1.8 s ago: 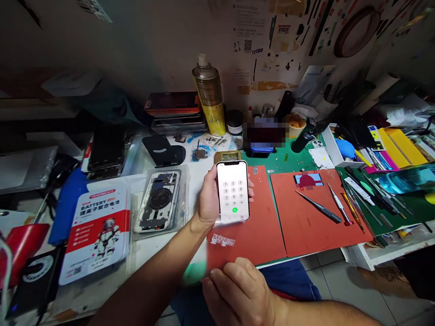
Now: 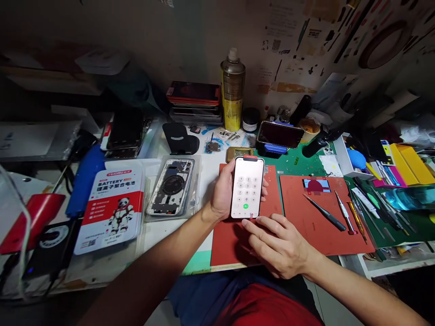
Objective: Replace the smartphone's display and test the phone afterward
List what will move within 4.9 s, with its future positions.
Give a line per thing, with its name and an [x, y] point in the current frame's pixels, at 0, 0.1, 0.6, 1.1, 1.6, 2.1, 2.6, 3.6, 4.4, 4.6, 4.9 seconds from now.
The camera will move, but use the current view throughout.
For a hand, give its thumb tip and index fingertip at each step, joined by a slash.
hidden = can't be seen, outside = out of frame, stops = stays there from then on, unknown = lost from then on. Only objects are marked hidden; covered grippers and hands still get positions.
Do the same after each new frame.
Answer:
smartphone with black display: [247, 187] [247, 188] [247, 189] [249, 191] [251, 195] stops
left hand: [236, 159]/[266, 174] [236, 159]/[265, 174] [236, 159]/[266, 176] [239, 161]/[264, 176] [245, 165]/[261, 171] [245, 166]/[260, 172] [244, 166]/[259, 172] [244, 166]/[259, 172] [241, 168]/[250, 170] [239, 171]/[248, 171] [241, 166]/[256, 171]
right hand: [259, 254]/[248, 242] [256, 247]/[247, 236] [266, 231]/[261, 224] [262, 228]/[258, 212] [252, 210]/[254, 193] [254, 209]/[254, 193] [253, 209]/[254, 191] [252, 209]/[254, 190] [243, 206]/[245, 184] [238, 205]/[240, 183] [234, 219]/[235, 197]

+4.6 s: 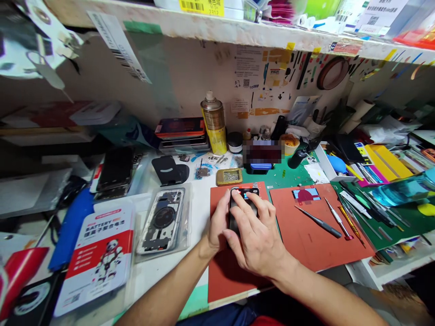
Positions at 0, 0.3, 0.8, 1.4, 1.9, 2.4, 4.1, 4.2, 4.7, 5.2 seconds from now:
smartphone with black display: [242, 216] [242, 215] [237, 210] [236, 210] [237, 211] [240, 215] [241, 214] [240, 213] [235, 209] [238, 212]
left hand: [228, 193]/[238, 192] [229, 189]/[245, 191] [224, 183]/[250, 192] [223, 184]/[248, 196] [225, 185]/[246, 192] [228, 187]/[243, 187] [222, 189]/[234, 186] [222, 187]/[236, 186] [222, 182]/[250, 195] [226, 184]/[244, 187]
right hand: [229, 230]/[229, 207] [227, 244]/[225, 221] [230, 280]/[227, 260] [238, 246]/[236, 229] [236, 236]/[234, 219] [239, 220]/[236, 203] [227, 224]/[224, 201] [228, 231]/[224, 209] [251, 257]/[244, 239] [243, 236]/[236, 222]

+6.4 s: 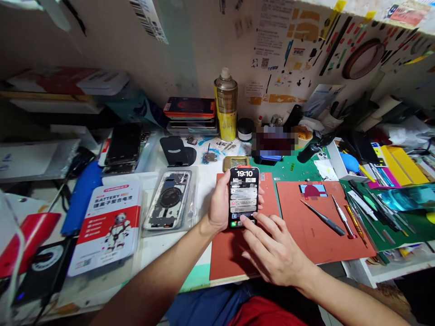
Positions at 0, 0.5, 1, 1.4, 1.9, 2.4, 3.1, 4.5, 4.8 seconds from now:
left hand: [232, 169]/[259, 186] [228, 168]/[257, 180] [225, 168]/[254, 177] [225, 166]/[249, 170] [227, 169]/[249, 167] [228, 170]/[246, 166] [239, 175]/[255, 178] [243, 183]/[244, 167] [243, 184]/[244, 167]
right hand: [247, 247]/[242, 231] [259, 238]/[257, 234] [237, 236]/[250, 220] [236, 235]/[249, 218] [233, 235]/[251, 213] [235, 232]/[251, 211] [244, 231]/[257, 209] stops

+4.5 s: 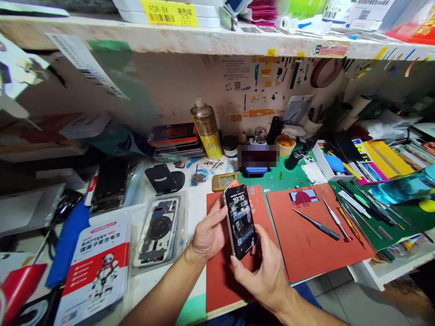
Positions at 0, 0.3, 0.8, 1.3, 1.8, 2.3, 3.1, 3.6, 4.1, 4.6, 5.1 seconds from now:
smartphone with black display: [240, 221] [240, 221] [240, 221] [240, 221] [238, 221] [241, 225] [235, 220] [239, 248] [249, 252] stops
clear screen film with white print: [241, 221] [241, 221] [241, 221] [241, 221] [238, 221] [241, 225] [235, 220] [239, 248] [249, 252] stops
left hand: [229, 205]/[231, 185] [228, 206]/[232, 186] [229, 205]/[234, 186] [229, 205]/[233, 185] [224, 195]/[253, 209] [229, 200]/[250, 199] [225, 195]/[252, 213] [241, 206]/[260, 252] [240, 270]/[238, 231] [236, 271]/[232, 238] [230, 274]/[228, 241]
right hand: [236, 255]/[251, 227] [236, 255]/[250, 227] [236, 256]/[251, 227] [236, 255]/[251, 226] [244, 259]/[250, 234] [246, 244]/[241, 224] [262, 218]/[258, 223] [268, 246]/[249, 217] [271, 259]/[252, 230] [273, 255]/[252, 226] [275, 251]/[252, 224]

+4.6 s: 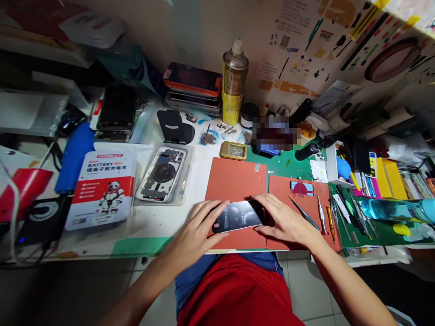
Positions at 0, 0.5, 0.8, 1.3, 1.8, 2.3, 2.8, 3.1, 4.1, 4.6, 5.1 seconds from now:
clear screen film with white print: [238, 216] [239, 217] [238, 217] [239, 216] [238, 211] [240, 215] [238, 216] [239, 216] [236, 217] [232, 217] [229, 216]
gray-handled screwdriver: [307, 216] [307, 216] [307, 216] [307, 216] [307, 216] [307, 216] [307, 216] [307, 216] [300, 210] [323, 212] [318, 204]
left hand: [224, 229]/[229, 203] [219, 230]/[224, 204] [219, 230]/[225, 204] [218, 228]/[225, 200] [218, 220]/[224, 195] [218, 227]/[225, 199] [219, 230]/[224, 202] stops
right hand: [259, 226]/[249, 199] [262, 224]/[250, 197] [264, 224]/[248, 199] [263, 226]/[250, 196] [265, 215]/[255, 193] [268, 227]/[265, 198] [263, 232]/[272, 208] [261, 231]/[270, 208] [296, 215]/[295, 217] [332, 213]/[331, 215] [326, 203]/[324, 210]

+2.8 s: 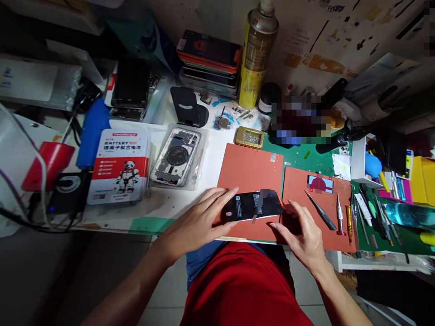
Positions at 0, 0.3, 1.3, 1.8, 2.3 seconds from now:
smartphone with black display: [251, 206] [252, 207] [249, 207] [246, 206] [243, 205]
clear screen film with white print: [251, 206] [252, 206] [249, 207] [245, 206] [241, 205]
gray-handled screwdriver: [322, 212] [322, 212] [321, 206] [345, 211] [340, 202]
right hand: [275, 224]/[287, 201] [274, 223]/[286, 201] [314, 211]/[311, 213] [354, 213]/[351, 214] [346, 201]/[342, 208]

